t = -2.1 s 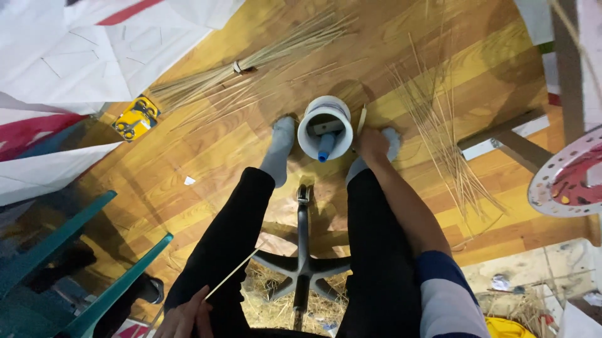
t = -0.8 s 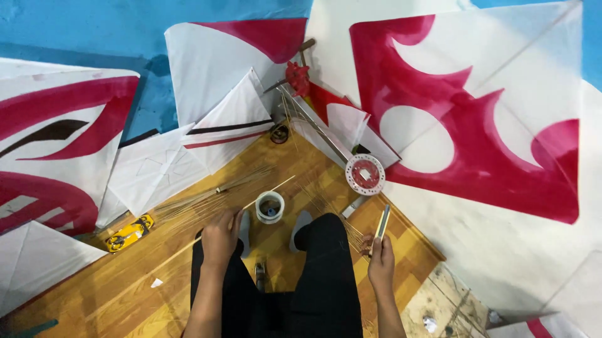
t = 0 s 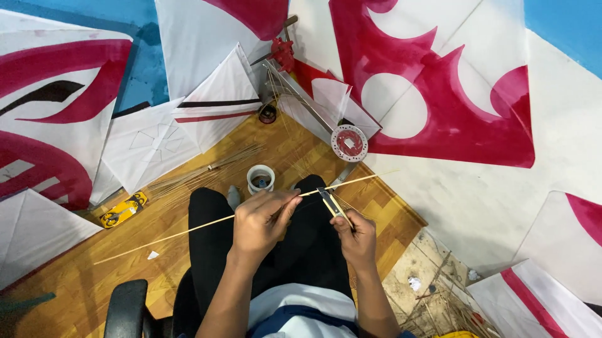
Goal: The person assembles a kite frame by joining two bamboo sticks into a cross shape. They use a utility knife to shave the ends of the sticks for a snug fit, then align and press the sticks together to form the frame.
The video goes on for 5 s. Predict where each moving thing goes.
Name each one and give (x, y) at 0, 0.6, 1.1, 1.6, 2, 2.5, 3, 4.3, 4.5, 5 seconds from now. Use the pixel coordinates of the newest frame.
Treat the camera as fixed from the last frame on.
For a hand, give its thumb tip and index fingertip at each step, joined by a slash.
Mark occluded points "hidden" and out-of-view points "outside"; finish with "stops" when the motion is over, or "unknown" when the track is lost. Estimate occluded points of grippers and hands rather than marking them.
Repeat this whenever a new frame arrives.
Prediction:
long thin bamboo stick: (233, 216) (250, 233) (243, 232) (246, 233) (246, 233) (246, 232) (242, 237) (233, 243) stops
cream utility knife: (335, 207) (337, 221) (330, 220) (323, 227) (329, 227) (331, 224) (324, 223) (314, 230) (314, 228) (321, 228)
left hand: (301, 196)/(302, 194) (309, 215)/(311, 210) (297, 213)/(301, 209) (299, 216)/(303, 209) (298, 217)/(301, 209) (298, 219)/(303, 212) (302, 219)/(305, 215) stops
right hand: (336, 215)/(331, 225) (348, 231)/(336, 227) (340, 229)/(332, 224) (330, 234)/(324, 224) (334, 235)/(333, 224) (335, 232)/(329, 221) (326, 227)/(319, 221) (313, 234)/(307, 219) (313, 231)/(307, 214) (323, 233)/(312, 225)

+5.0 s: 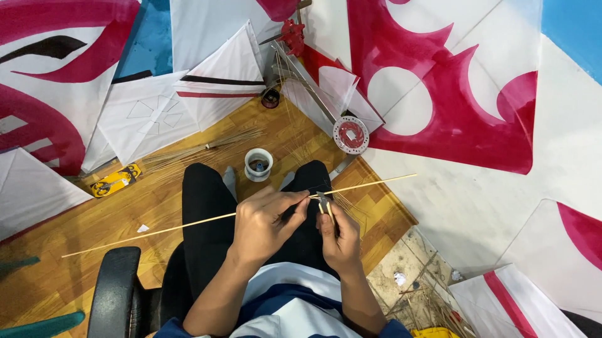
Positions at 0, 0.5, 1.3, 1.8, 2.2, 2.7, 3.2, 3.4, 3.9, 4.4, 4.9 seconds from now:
long thin bamboo stick: (237, 214) (233, 217) (233, 215) (240, 211) (240, 214) (234, 217) (239, 214) (236, 216) (236, 217) (239, 216) (222, 220)
left hand: (308, 199)/(310, 195) (305, 198)/(307, 194) (303, 199)/(305, 194) (301, 195)/(305, 189) (301, 197)/(302, 191) (300, 195)/(299, 191) (304, 197)/(303, 193) (302, 199)/(302, 195) (304, 197)/(304, 193) (305, 201)/(307, 197) (296, 203)/(304, 193)
right hand: (327, 213)/(316, 204) (318, 210)/(311, 194) (314, 212)/(308, 197) (332, 208)/(325, 195) (318, 211)/(310, 197) (316, 211)/(312, 194) (315, 212)/(306, 203) (314, 212)/(308, 200) (326, 210)/(317, 198) (314, 216)/(303, 207) (331, 209)/(321, 204)

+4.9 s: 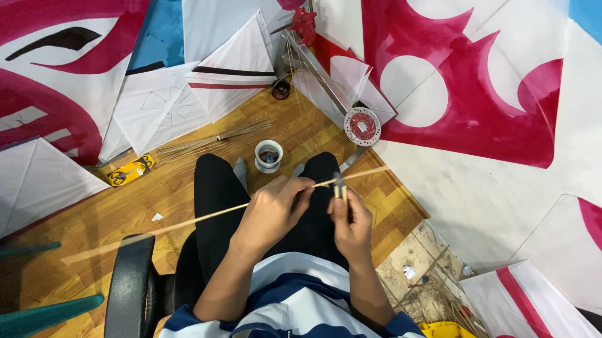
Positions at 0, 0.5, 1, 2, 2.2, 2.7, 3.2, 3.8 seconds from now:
long thin bamboo stick: (231, 209) (244, 210) (240, 209) (251, 209) (250, 209) (255, 207) (251, 208) (248, 207)
cream utility knife: (340, 192) (329, 196) (353, 188) (329, 196) (339, 191) (329, 198) (347, 191) (340, 191)
right hand: (340, 200)/(330, 195) (330, 199)/(324, 185) (351, 193)/(349, 180) (328, 199)/(323, 185) (339, 195)/(336, 180) (327, 200)/(322, 184) (346, 196)/(346, 183) (339, 196)/(338, 180)

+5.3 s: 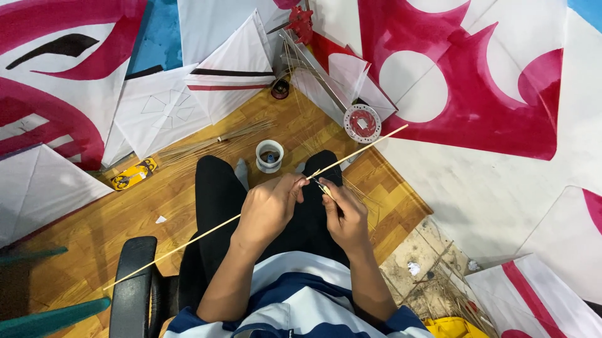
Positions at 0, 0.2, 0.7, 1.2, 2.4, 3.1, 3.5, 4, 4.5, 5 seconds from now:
long thin bamboo stick: (254, 208) (254, 207) (255, 207) (247, 206) (232, 212) (253, 207) (251, 210) (255, 212) (250, 209) (238, 213)
cream utility knife: (325, 191) (334, 190) (324, 193) (346, 187) (326, 185) (319, 192) (333, 190) (333, 194) (342, 194) (328, 189)
left hand: (303, 181)/(302, 190) (303, 182)/(302, 190) (302, 180)/(300, 189) (300, 176)/(300, 178) (299, 178)/(297, 182) (301, 177)/(299, 188) (304, 183)/(304, 193) (306, 187)/(307, 194) (304, 183)/(302, 187) (310, 181)/(303, 189)
right hand: (326, 193)/(321, 180) (334, 193)/(329, 178) (325, 196)/(320, 181) (345, 191)/(344, 178) (326, 190)/(322, 174) (319, 195)/(314, 180) (332, 191)/(327, 177) (332, 196)/(328, 182) (341, 198)/(340, 185) (330, 193)/(324, 177)

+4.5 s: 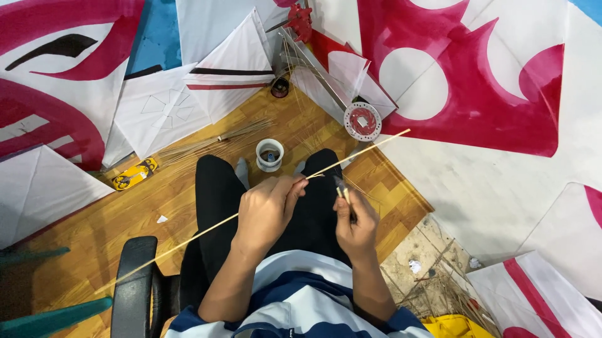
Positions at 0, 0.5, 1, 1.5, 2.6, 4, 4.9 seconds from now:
long thin bamboo stick: (250, 208) (238, 212) (238, 210) (238, 212) (238, 211) (241, 208) (258, 172)
cream utility knife: (342, 192) (329, 188) (336, 182) (335, 183) (322, 189) (337, 183) (369, 178)
left hand: (304, 182)/(302, 185) (310, 180)/(303, 188) (304, 177)/(298, 190) (303, 179)/(301, 184) (304, 177)/(308, 175) (302, 175)/(306, 172) (289, 153)/(292, 153)
right hand: (341, 197)/(340, 184) (330, 192)/(324, 176) (336, 188)/(334, 174) (336, 188)/(332, 174) (321, 193)/(318, 177) (338, 189)/(335, 172) (366, 183)/(350, 189)

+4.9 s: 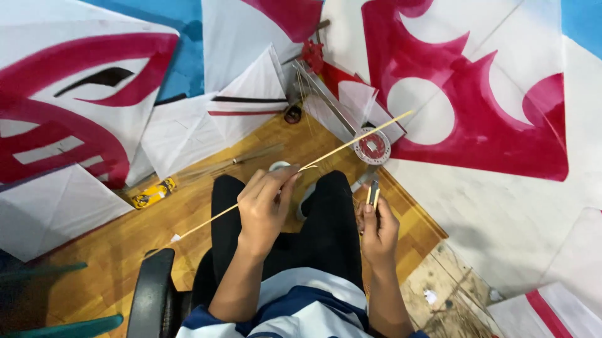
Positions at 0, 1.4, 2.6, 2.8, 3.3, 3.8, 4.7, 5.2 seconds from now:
long thin bamboo stick: (268, 188) (351, 161) (353, 176) (353, 181) (344, 171) (305, 127) (285, 122) (275, 133)
cream utility knife: (373, 196) (376, 180) (378, 189) (372, 192) (417, 188) (388, 165) (339, 147) (324, 176)
left hand: (296, 171)/(299, 170) (348, 167)/(352, 157) (347, 180)/(355, 173) (347, 184)/(355, 176) (336, 180)/(340, 174) (305, 137)/(304, 125) (283, 125)/(285, 123) (276, 135)/(277, 132)
right hand: (370, 201)/(354, 207) (377, 188)/(373, 163) (383, 199)/(377, 177) (376, 197)/(365, 175) (414, 194)/(416, 163) (388, 179)/(399, 146) (342, 153)/(340, 147) (322, 179)/(326, 181)

